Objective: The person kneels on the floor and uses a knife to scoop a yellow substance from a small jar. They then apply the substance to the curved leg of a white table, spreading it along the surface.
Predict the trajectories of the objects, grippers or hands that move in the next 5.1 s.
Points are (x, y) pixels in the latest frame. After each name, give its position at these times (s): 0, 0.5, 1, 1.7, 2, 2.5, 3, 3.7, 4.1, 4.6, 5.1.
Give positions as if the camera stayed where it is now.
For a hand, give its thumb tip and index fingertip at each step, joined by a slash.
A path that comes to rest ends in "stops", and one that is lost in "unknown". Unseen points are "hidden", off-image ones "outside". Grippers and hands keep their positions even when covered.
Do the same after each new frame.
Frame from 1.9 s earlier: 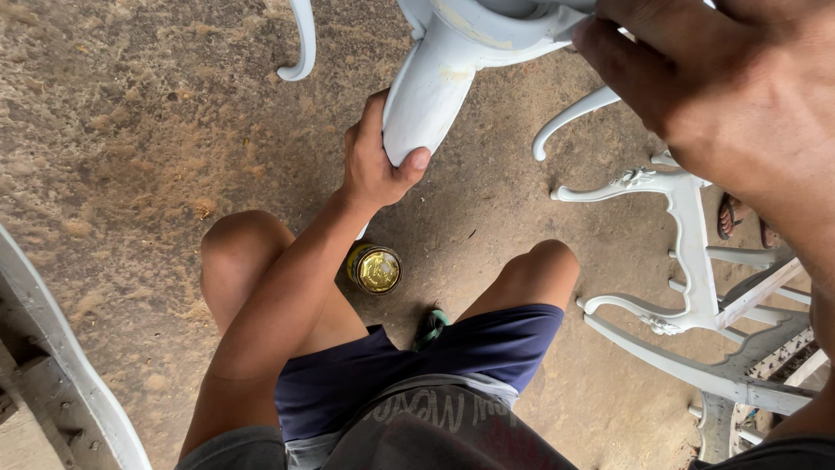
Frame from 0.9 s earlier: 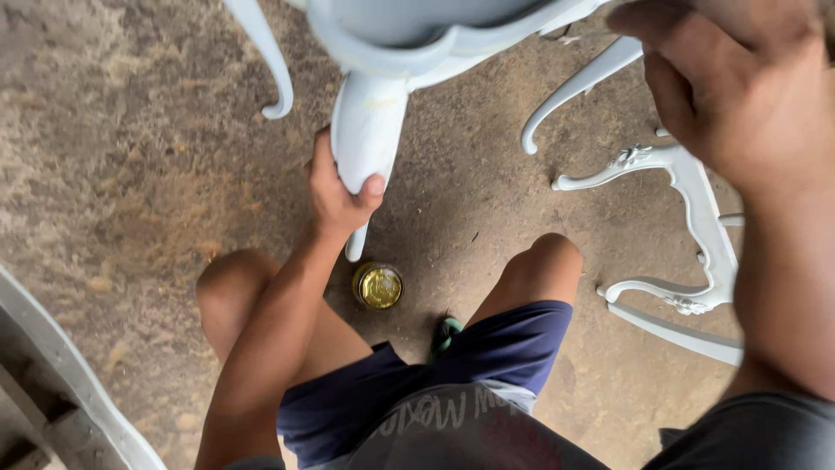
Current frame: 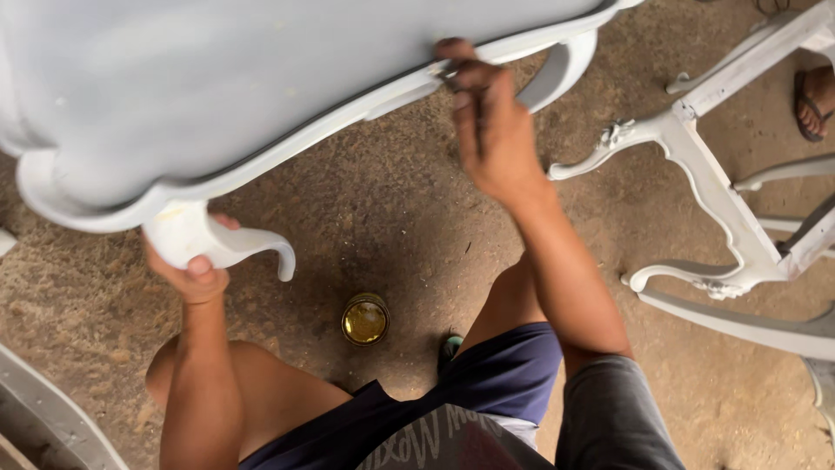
white table with curved legs: (248, 78) (269, 117) (269, 108) (259, 121) stops
knife with dark handle: (450, 72) (469, 195) (485, 157) (439, 178) (423, 195) (387, 257) (411, 243) (557, 111) (561, 114) hidden hidden
small jar with yellow label: (365, 317) (365, 317) (365, 317) (365, 317) (369, 309) (349, 261) (350, 260) (354, 263) stops
round gold metal lid: (364, 321) (364, 321) (364, 321) (364, 321) (366, 314) (338, 269) (344, 259) stops
left hand: (195, 260)/(166, 194) (205, 292)/(139, 240) (212, 275)/(167, 259) (379, 326)/(330, 296) (388, 328)/(348, 286) (372, 273)/(320, 237) (378, 271)/(326, 225) (376, 275)/(331, 229) (372, 277)/(321, 235) stops
right hand: (467, 85)/(467, 78) (490, 170)/(489, 161) (491, 156)/(489, 152) (447, 184)/(443, 177) (434, 208)/(422, 191) (395, 252)/(373, 256) (425, 246)/(412, 235) (551, 137)/(556, 113) (555, 139)/(556, 117) (563, 142)/(564, 119) (562, 142)/(566, 114)

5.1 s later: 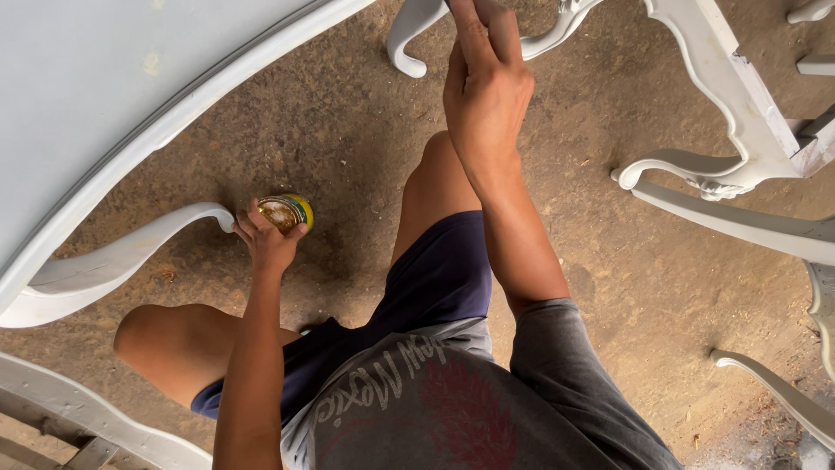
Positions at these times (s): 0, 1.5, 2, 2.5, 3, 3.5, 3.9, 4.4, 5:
knife with dark handle: hidden hidden hidden hidden (388, 107) (342, 194) (307, 214) (342, 218) (259, 231)
round gold metal lid: (277, 215) (274, 215) (274, 216) (275, 216) (281, 215) (279, 222) (242, 232) (242, 240) (232, 249)
left hand: (314, 221)/(247, 185) (312, 221)/(246, 185) (311, 220)/(246, 183) (313, 222)/(247, 185) (322, 211)/(253, 183) (315, 231)/(258, 187) (283, 219)/(214, 199) (275, 228)/(217, 204) (266, 231)/(197, 211)
right hand: (466, 34)/outside (448, 18)/(453, 34) (406, 29)/(410, 47) unknown

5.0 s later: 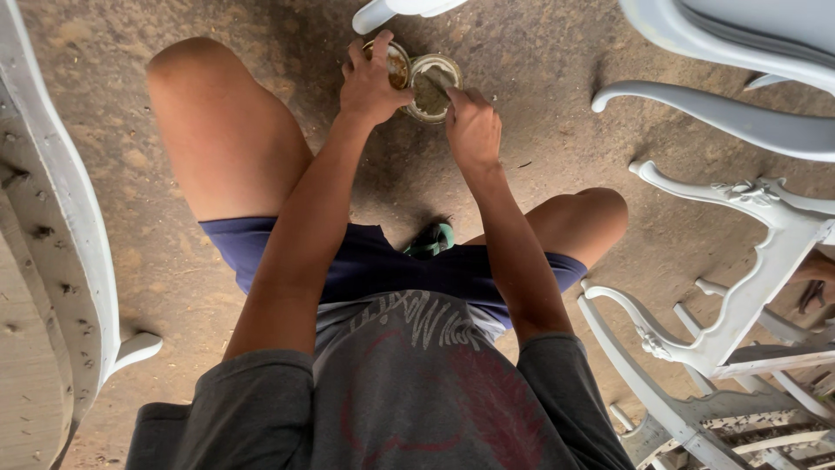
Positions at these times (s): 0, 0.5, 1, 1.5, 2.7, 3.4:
knife with dark handle: (446, 90) (434, 78) (435, 79) (477, 110) (439, 79) (526, 146)
round gold metal lid: (389, 65) (386, 66) (387, 65) (389, 66) (384, 65) (439, 92)
left hand: (432, 88)/outside (428, 91)/outside (426, 89)/outside (427, 87)/outside (426, 85)/outside (452, 128)/(469, 43)
right hand: (446, 85)/(442, 63) (433, 63)/(425, 43) (443, 59)/(429, 46) (489, 100)/(482, 82) (452, 53)/(438, 45) (556, 150)/(543, 146)

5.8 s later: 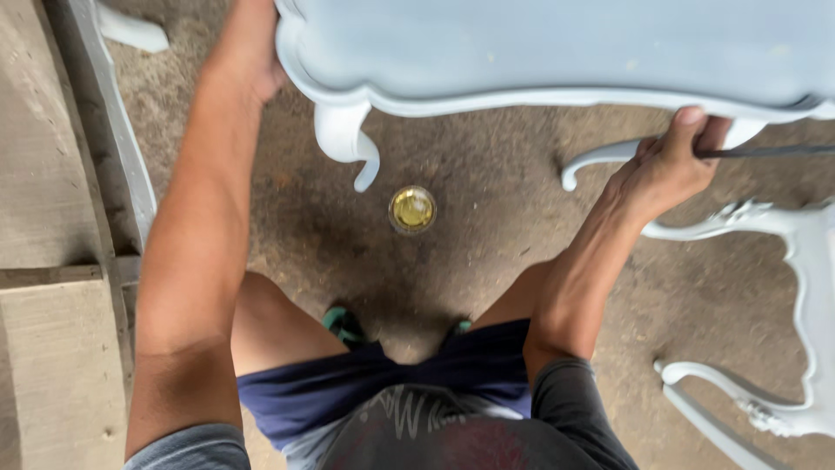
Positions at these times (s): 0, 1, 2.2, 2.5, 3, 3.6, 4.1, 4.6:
white table with curved legs: (561, 46) outside outside (511, 2) (545, 48) (519, 74) (479, 81) (479, 81)
knife with dark handle: (757, 153) (573, 128) (448, 138) (456, 141) (547, 209) (636, 283) (622, 391) (569, 300)
small jar with yellow label: (412, 210) (412, 210) (386, 271) (388, 271) (387, 272) (408, 271) (409, 271) (421, 279)
round gold metal lid: (412, 209) (412, 209) (380, 273) (383, 272) (381, 273) (404, 269) (410, 270) (420, 279)
right hand: (692, 103)/(723, 96) (533, 135)/(541, 113) (423, 148)/(390, 168) (428, 146)/(404, 152) (513, 219)/(496, 207) (601, 261)/(571, 250) (623, 413)/(582, 377) (543, 317)/(547, 305)

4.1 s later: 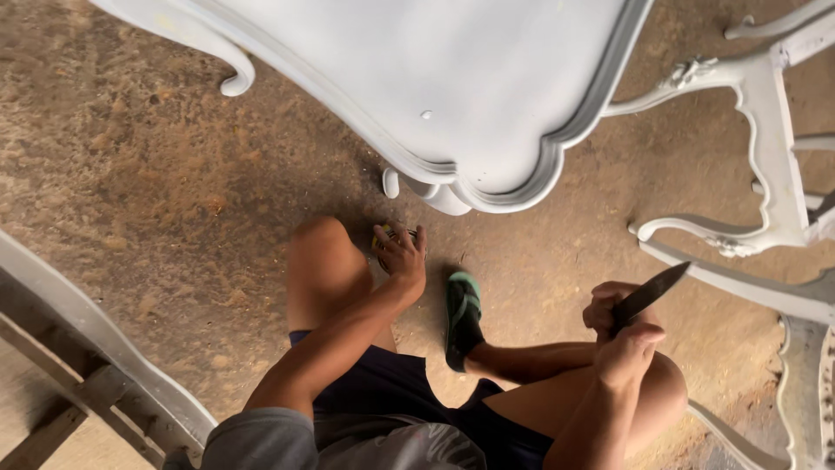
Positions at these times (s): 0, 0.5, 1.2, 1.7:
white table with curved legs: (444, 65) (444, 65) (438, 64) (426, 89)
knife with dark handle: (642, 299) (570, 232) (485, 175) (490, 168)
small jar with yellow label: (394, 245) (415, 257) stops
round gold metal lid: (394, 244) (413, 256) stops
left hand: (403, 265)/(419, 218) (413, 253)/(395, 203) outside outside
right hand: (651, 321)/(600, 296) (551, 257)/(551, 244) (491, 198)/(489, 172) (488, 182)/(494, 160)

